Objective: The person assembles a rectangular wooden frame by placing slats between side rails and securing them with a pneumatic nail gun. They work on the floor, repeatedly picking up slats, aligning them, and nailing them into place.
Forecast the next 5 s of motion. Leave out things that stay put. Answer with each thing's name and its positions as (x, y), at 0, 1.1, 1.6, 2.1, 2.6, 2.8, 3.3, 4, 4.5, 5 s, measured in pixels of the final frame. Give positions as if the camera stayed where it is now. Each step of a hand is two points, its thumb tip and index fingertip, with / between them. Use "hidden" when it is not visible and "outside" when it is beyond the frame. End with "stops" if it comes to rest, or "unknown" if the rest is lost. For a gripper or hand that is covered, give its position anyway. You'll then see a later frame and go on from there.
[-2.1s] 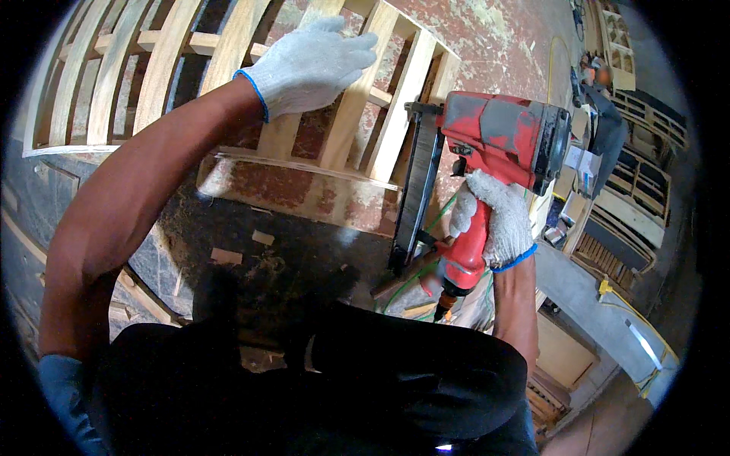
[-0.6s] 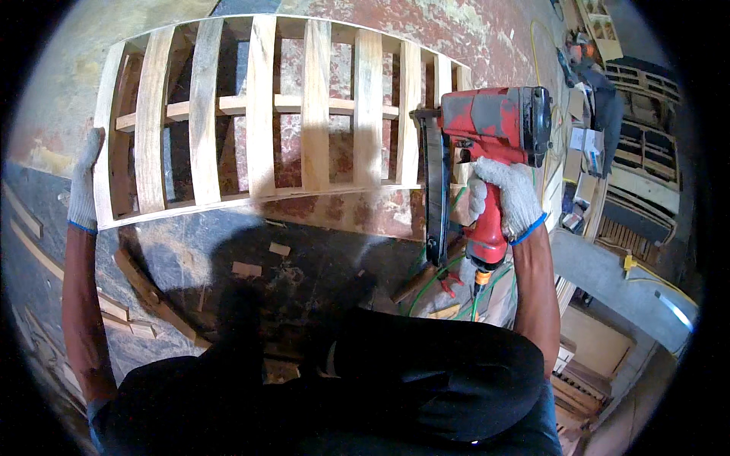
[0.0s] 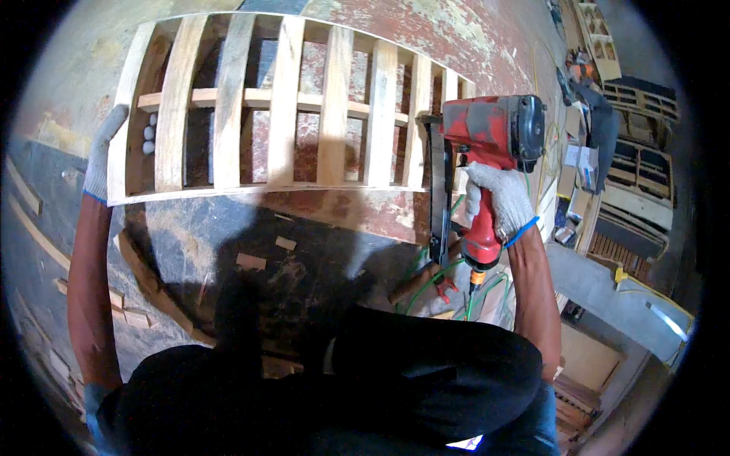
slatted wooden frame: (325, 105) (360, 125) (362, 127) (365, 125) (361, 125) (365, 125) (364, 124) (404, 127) (406, 126) (394, 128)
red pneumatic nail gun: (481, 165) (459, 167) (459, 167) (449, 168) (434, 164) (430, 161) (428, 159) (432, 170) (427, 171) (387, 176)
left hand: (128, 102)/(159, 109) (165, 134)/(189, 142) (169, 141)/(195, 148) (177, 140)/(199, 144) (179, 143)/(196, 144) (180, 147)/(197, 146) (183, 140)/(202, 138) (242, 144)/(260, 138) (242, 150)/(242, 142) (245, 155)/(238, 146)
right hand: (471, 169)/(475, 187) (448, 167)/(449, 178) (450, 173)/(458, 191) (439, 172)/(446, 193) (428, 170)/(433, 198) (423, 171)/(434, 202) (411, 175)/(419, 202) (421, 175)/(429, 211) (413, 180)/(417, 209) (374, 194)/(378, 214)

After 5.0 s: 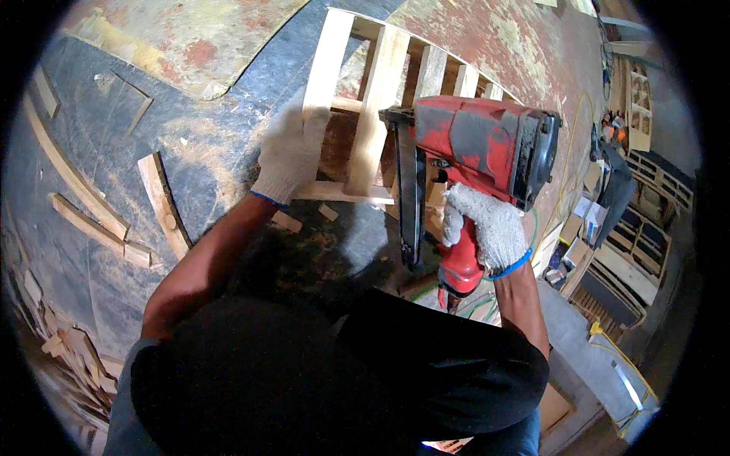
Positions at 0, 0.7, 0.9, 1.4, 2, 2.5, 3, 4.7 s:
slatted wooden frame: (462, 137) (462, 132) (459, 127) (462, 125) (463, 127) (475, 146) (465, 141) (423, 143)
red pneumatic nail gun: (465, 182) (449, 186) (438, 181) (423, 173) (410, 169) (471, 270) (456, 273) (420, 280)
left hand: (321, 114)/(310, 103) (323, 103)/(332, 108) (322, 106)/(331, 113) (330, 133)/(326, 118) (313, 111)/(304, 101) (316, 87)/(326, 90) (325, 65)/(330, 66) (253, 40)/(240, 44)
right hand: (450, 194)/(445, 212) (434, 193)/(434, 218) (426, 190)/(428, 213) (411, 181)/(412, 200) (392, 208)/(406, 177) (452, 287)/(458, 273) (438, 286)/(448, 287) (494, 244)/(484, 237)

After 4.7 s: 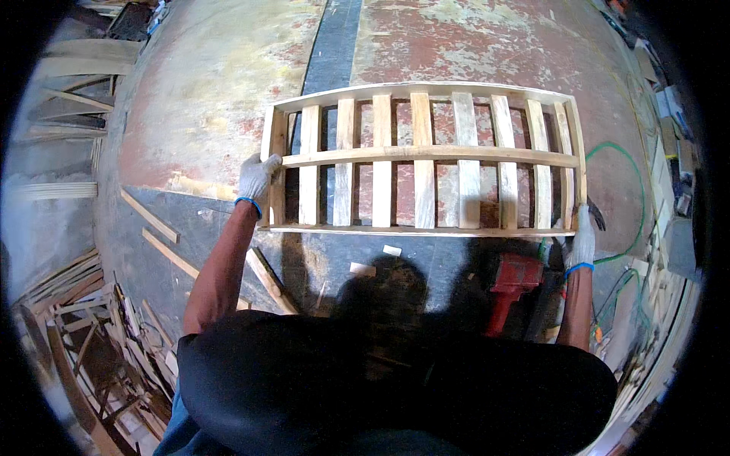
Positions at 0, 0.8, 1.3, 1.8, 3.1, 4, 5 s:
slatted wooden frame: (431, 154) (392, 129) (390, 136) (392, 139) (378, 124) stops
long wooden slat: (182, 264) (182, 264) (182, 264) (182, 264) (208, 260) (338, 200) (362, 184)
left hand: (277, 157)/(275, 163) (227, 156)/(233, 166) (218, 171)/(218, 173) (224, 171)/(226, 177) (208, 253)/(215, 256) (380, 201)/(376, 186) (379, 170)/(364, 183)
right hand: (582, 205)/(572, 204) (533, 145)/(537, 156) (538, 164)/(535, 163) (535, 162)/(535, 166) (520, 159)/(515, 162) (498, 191)/(500, 191) (478, 169)/(472, 159)

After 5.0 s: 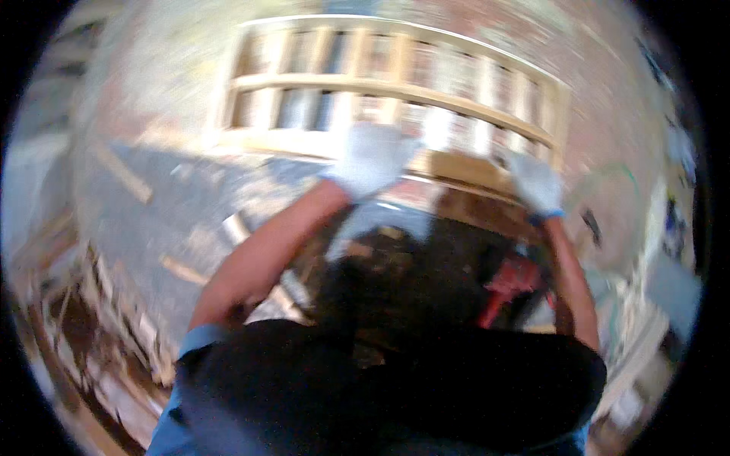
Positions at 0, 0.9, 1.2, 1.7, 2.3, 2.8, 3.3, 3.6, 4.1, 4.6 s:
long wooden slat: (394, 157) (464, 174) (459, 171) (441, 176) (402, 161) (401, 161) (447, 176) (456, 174) (456, 176) (423, 167)
left hand: (417, 148)/(395, 156) (418, 138)/(398, 143) (414, 140)/(397, 141) (441, 155)/(431, 146) (407, 144)/(393, 150) (392, 145)/(382, 144) (479, 204)/(489, 158) (465, 196)/(475, 151) (471, 200)/(475, 154) (486, 206)/(488, 167)
right hand: (514, 171)/(509, 158) (502, 159)/(500, 169) (500, 160)/(499, 169) (509, 188)/(509, 193) (529, 173)/(524, 179) (507, 176)/(508, 171) (502, 174)/(500, 174) (497, 165)/(495, 172) (502, 169)/(500, 174) (517, 169)/(513, 176)

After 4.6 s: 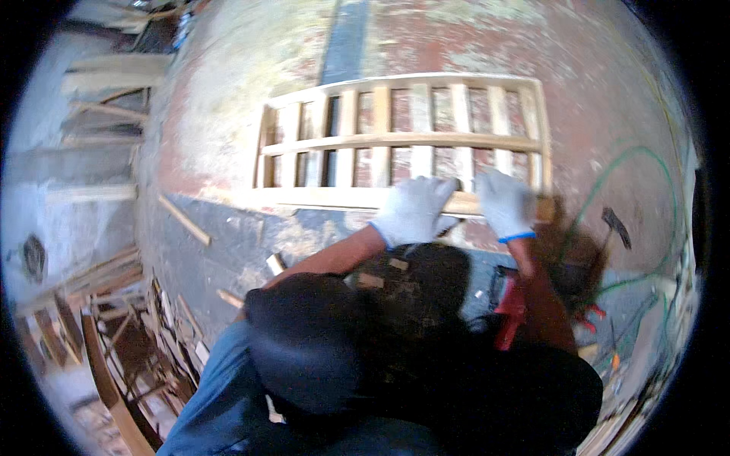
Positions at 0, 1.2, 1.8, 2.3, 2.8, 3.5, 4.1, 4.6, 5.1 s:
slatted wooden frame: (394, 140) (394, 140) (394, 140) (394, 140) (394, 140) (385, 169) (379, 170) stops
long wooden slat: (394, 201) (384, 194) (384, 194) (384, 194) (384, 194) (376, 249) (377, 227) stops
long wooden slat: (184, 219) (181, 226) (192, 232) (228, 218) (339, 129) (384, 141) (368, 120) (383, 115) (405, 117)
left hand: (457, 222)/(452, 185) (215, 236)/(216, 244) (224, 247)/(237, 240) (275, 214)/(287, 197) (429, 200)/(425, 167) (400, 257)/(408, 245) (367, 133)/(382, 142) (345, 117)/(359, 118) (341, 111)/(350, 112)
right hand: (487, 178)/(489, 186) (524, 240)/(522, 251) (518, 254)/(518, 270) (416, 196)/(428, 188) (456, 189)/(481, 156) (516, 192)/(527, 177) (477, 157)/(492, 143) (464, 170)/(471, 150) (457, 170)/(472, 153)

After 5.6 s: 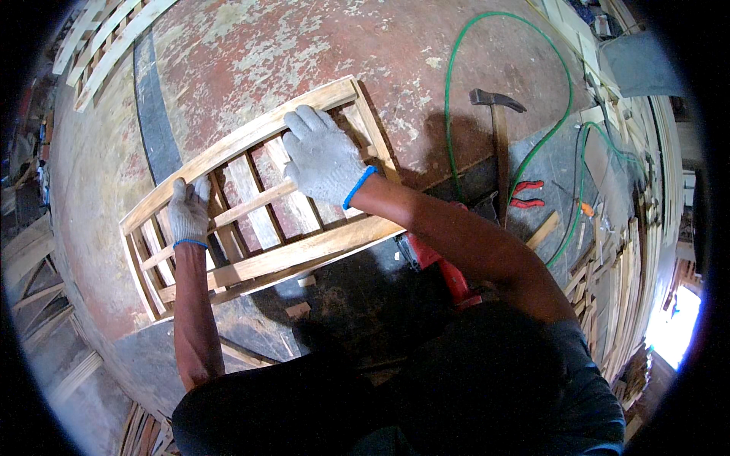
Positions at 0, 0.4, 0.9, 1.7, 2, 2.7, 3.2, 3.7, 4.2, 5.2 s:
slatted wooden frame: (234, 213) (234, 213) (234, 213) (239, 211) (248, 201) (226, 218) (226, 218) (226, 218) (226, 218) (232, 217)
long wooden slat: (271, 260) (271, 260) (271, 260) (271, 260) (274, 257) (262, 270) (257, 267) (264, 262) (261, 271) (279, 273)
long wooden slat: (222, 150) (221, 150) (221, 150) (239, 141) (237, 136) (217, 151) (217, 151) (217, 151) (217, 151) (225, 149)
left hand: (176, 181)/(185, 177) (177, 180)/(186, 175) (185, 180)/(191, 175) (230, 154)/(226, 133) (231, 153)/(227, 130) (255, 246)/(255, 257) (233, 254)/(230, 265) (232, 253)/(231, 265) (225, 250)/(229, 255) (219, 167)/(217, 132)
right hand: (290, 166)/(296, 141) (298, 162)/(299, 138) (292, 159)/(296, 146) (294, 170)/(299, 156) (312, 252)/(317, 235) (323, 228)/(334, 224) (292, 239)/(311, 237) (298, 243)/(303, 238) (298, 243)/(313, 242) (301, 248)/(318, 247)

